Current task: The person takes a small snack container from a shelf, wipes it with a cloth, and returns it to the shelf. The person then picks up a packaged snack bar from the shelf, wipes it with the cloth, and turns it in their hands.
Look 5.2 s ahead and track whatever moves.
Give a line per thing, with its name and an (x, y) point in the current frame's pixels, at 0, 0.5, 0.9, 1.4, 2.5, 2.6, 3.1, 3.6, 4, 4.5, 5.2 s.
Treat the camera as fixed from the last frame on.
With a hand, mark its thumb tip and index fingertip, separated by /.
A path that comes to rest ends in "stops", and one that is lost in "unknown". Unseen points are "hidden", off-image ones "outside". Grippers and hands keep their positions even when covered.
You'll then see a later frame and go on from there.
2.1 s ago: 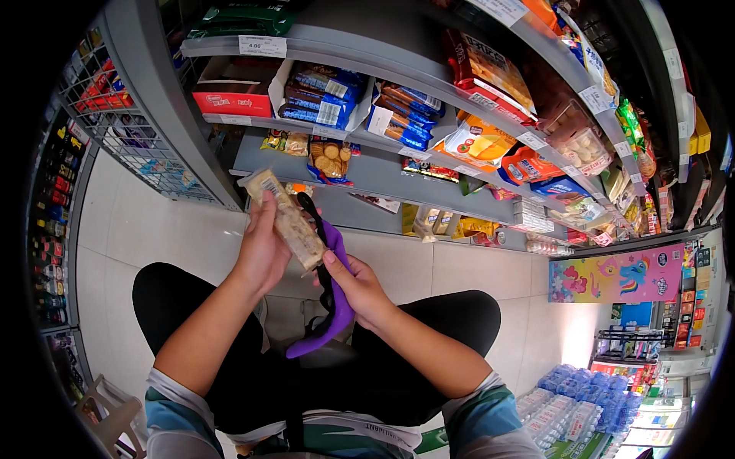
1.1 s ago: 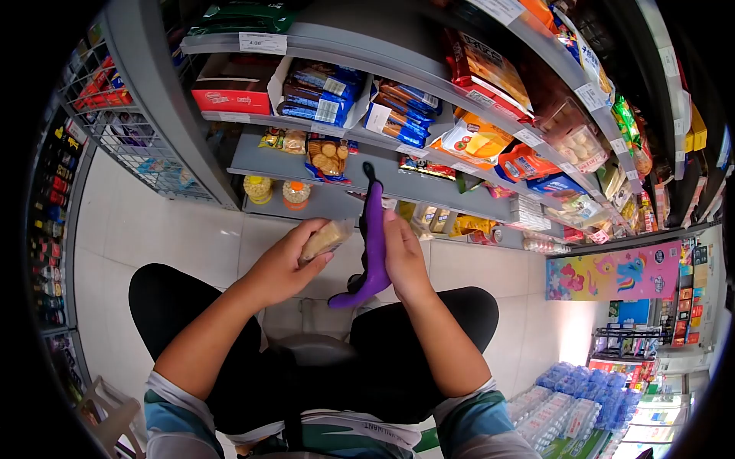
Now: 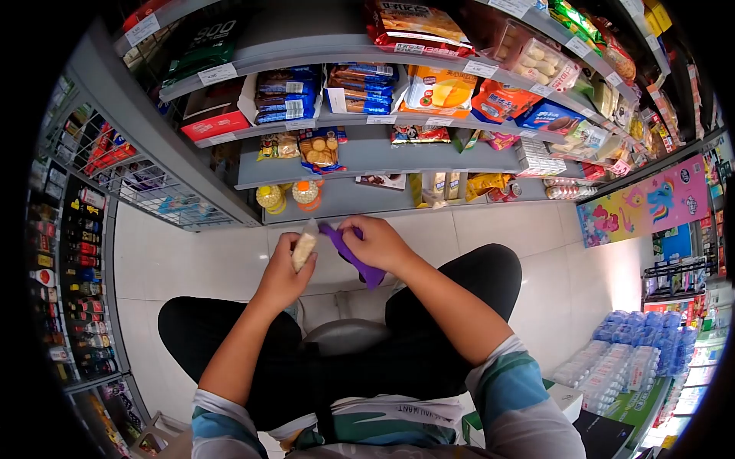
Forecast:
snack bar in clear wrapper with blue label: (304, 247) (282, 287) (281, 279) (295, 277) (311, 267) (315, 262) (340, 246) (375, 245) (408, 223) hidden hidden
purple and black cloth: (354, 257) (351, 343) (347, 335) (351, 334) (365, 306) (370, 296) (410, 304) (394, 294) (413, 271) (433, 288) (409, 295)
left hand: (315, 258)/(303, 239) (270, 272)/(279, 263) (285, 275)/(294, 272) (306, 283)/(313, 283) (281, 253)/(285, 238) (289, 254)/(291, 237) (323, 251)/(315, 241) (361, 265)/(358, 251) (374, 263)/(381, 236) (432, 218)/(428, 208) (432, 207)/(433, 202)
right hand: (343, 231)/(344, 232) (306, 330)/(324, 320) (324, 305)/(329, 310) (338, 300)/(336, 300) (347, 286)/(346, 277) (361, 263)/(357, 266) (387, 237)/(389, 289) (367, 240)/(370, 269) (395, 227)/(399, 241) (399, 293)/(392, 286) (373, 295)/(366, 289)

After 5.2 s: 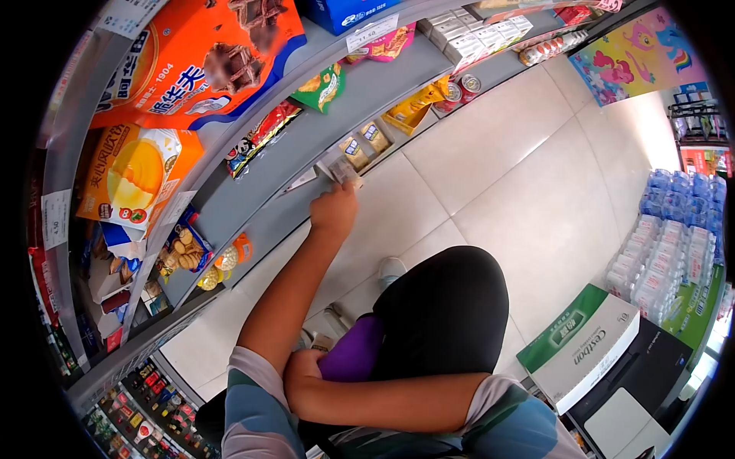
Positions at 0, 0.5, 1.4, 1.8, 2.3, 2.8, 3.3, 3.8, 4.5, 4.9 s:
snack bar in clear wrapper with blue label: hidden hidden (319, 209) (323, 170) (313, 184) (303, 200) (292, 219) stops
snack bar in clear wrapper with blue label: (342, 172) (305, 226) (259, 379) (253, 375) (248, 364) (248, 364) (233, 378) (260, 399) (241, 383) (236, 387)
purple and black cloth: (353, 350) (348, 349) (377, 218) (367, 189) (349, 190) (355, 195) (307, 362) (315, 432) (277, 418) (279, 423)
left hand: (345, 200)/(342, 192) (281, 264)/(276, 258) (258, 393)/(251, 395) (260, 391)/(252, 394) (262, 384)/(252, 384) (258, 384)/(249, 384) (228, 395)/(222, 394) (208, 403)/(213, 400) (222, 404)/(227, 382) (217, 408)/(219, 387)
right hand: (302, 387)/(300, 372) (307, 389)/(309, 377) (333, 199)/(361, 198) (335, 158)/(353, 164) (320, 159)/(331, 168) (328, 169)/(334, 176) (283, 365)/(275, 321) (293, 421)/(293, 414) (266, 410)/(269, 407) (270, 424)/(268, 404)

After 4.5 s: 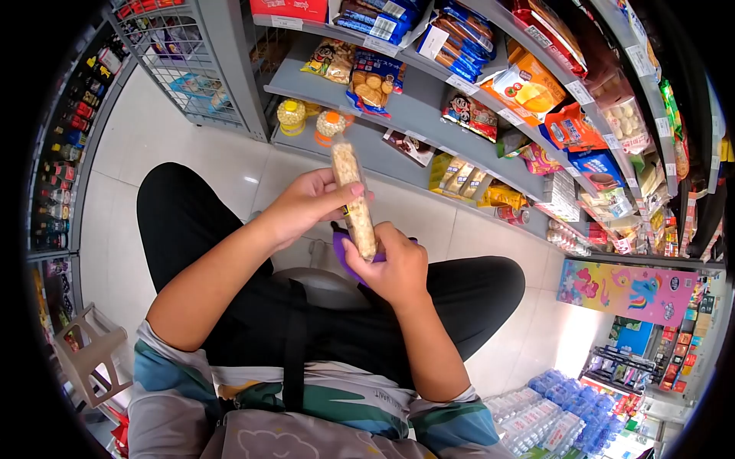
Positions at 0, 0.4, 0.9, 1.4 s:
left hand: (359, 187)/(364, 182) (353, 182)/(359, 175) (358, 191)/(364, 181) (352, 167)/(360, 162)
right hand: (352, 242)/(377, 240) (355, 256)/(377, 237) (341, 259)/(367, 236) (351, 246)/(361, 234)

